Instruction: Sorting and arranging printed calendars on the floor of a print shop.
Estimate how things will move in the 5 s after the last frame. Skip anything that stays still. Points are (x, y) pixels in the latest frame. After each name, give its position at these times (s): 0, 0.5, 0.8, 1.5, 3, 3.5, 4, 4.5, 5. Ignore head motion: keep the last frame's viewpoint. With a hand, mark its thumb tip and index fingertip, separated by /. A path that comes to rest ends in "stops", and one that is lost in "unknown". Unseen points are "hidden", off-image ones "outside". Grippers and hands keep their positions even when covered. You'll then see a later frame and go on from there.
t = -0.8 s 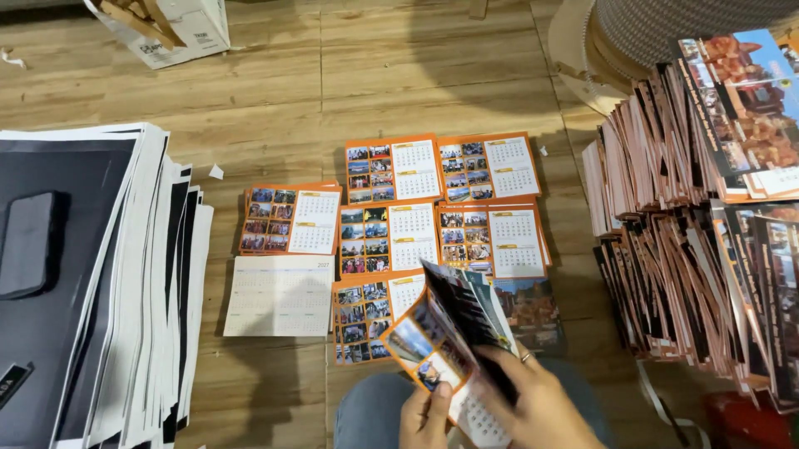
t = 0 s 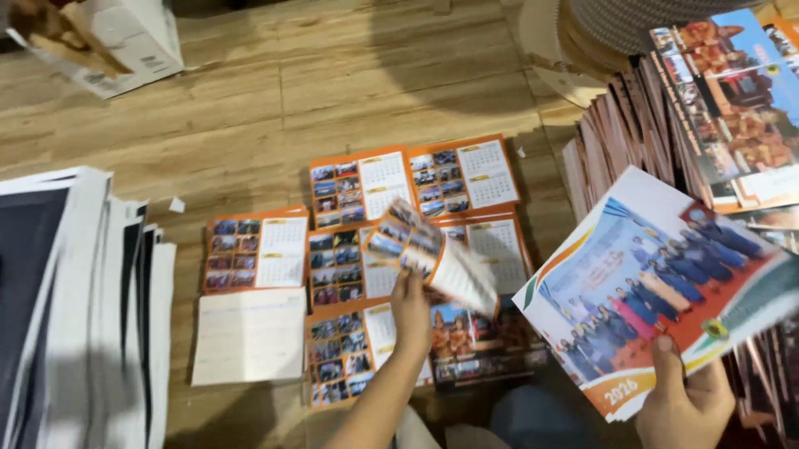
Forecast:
bunch of printed calendar pages: (655, 287) (616, 267) (586, 244) (364, 282) (345, 270) (484, 203) (469, 199) (352, 282) (433, 248)
orange calendar page with photo grid: (433, 256) (453, 179) stops
orange calendar page with photo grid: (362, 187) (362, 187) (362, 187) (362, 187) (362, 187) (358, 183) (352, 187) (337, 191) (337, 191)
left hand: (416, 271)/(424, 281) (455, 245)/(467, 245) (349, 400)/(352, 358) (291, 324)/(287, 303) (337, 287)/(338, 288) (338, 226)/(333, 207) (330, 233)/(337, 224) (323, 286)/(317, 271) (294, 286)/(293, 278)
right hand: (665, 338)/(679, 323) (630, 315)/(670, 281) (585, 304)/(597, 281) (409, 318)/(407, 301) (364, 302)/(363, 296) (499, 246)/(527, 234) (473, 246)/(468, 233) (394, 310)/(377, 298) (456, 292)/(463, 284)

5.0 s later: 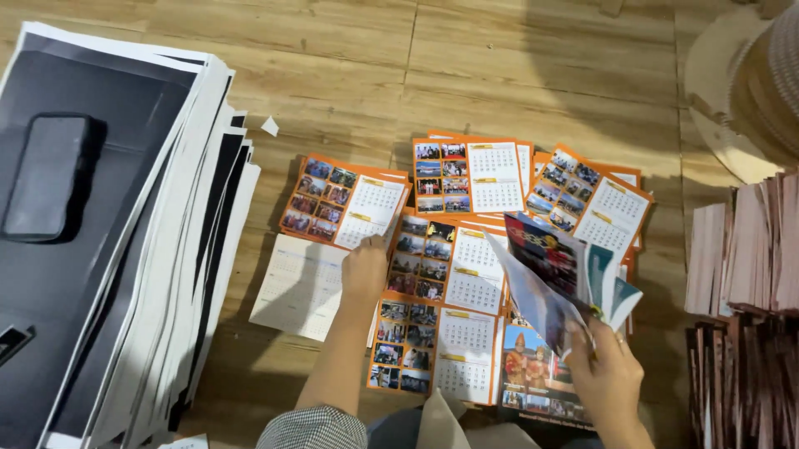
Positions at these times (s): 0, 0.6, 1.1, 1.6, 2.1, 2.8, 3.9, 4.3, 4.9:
bunch of printed calendar pages: (559, 274) (468, 269) (563, 293) (435, 293) (421, 318) (426, 321) (533, 269) (425, 344) (413, 368)
orange calendar page with dark photos: (343, 206) (383, 260) (338, 221) (333, 212) stops
white year-overview calendar sheet: (303, 288) (303, 288) (303, 288) (303, 288) (303, 288) (313, 292) (319, 304) (349, 355) hidden
left hand: (372, 255)/(374, 247) (425, 318)/(437, 312) (374, 262)/(384, 239) (441, 376)/(455, 363) (397, 351)/(400, 356) (315, 342)/(324, 320) (330, 340)/(330, 327) (404, 399)/(413, 386) (339, 342)/(364, 344)
right hand: (575, 332)/(584, 326) (512, 310)/(491, 297) (590, 358)/(572, 338) (464, 332)/(439, 316) (419, 355)/(414, 336) (416, 359)/(409, 343) (542, 331)/(543, 323) (439, 386)/(424, 371) (416, 426)/(390, 403)

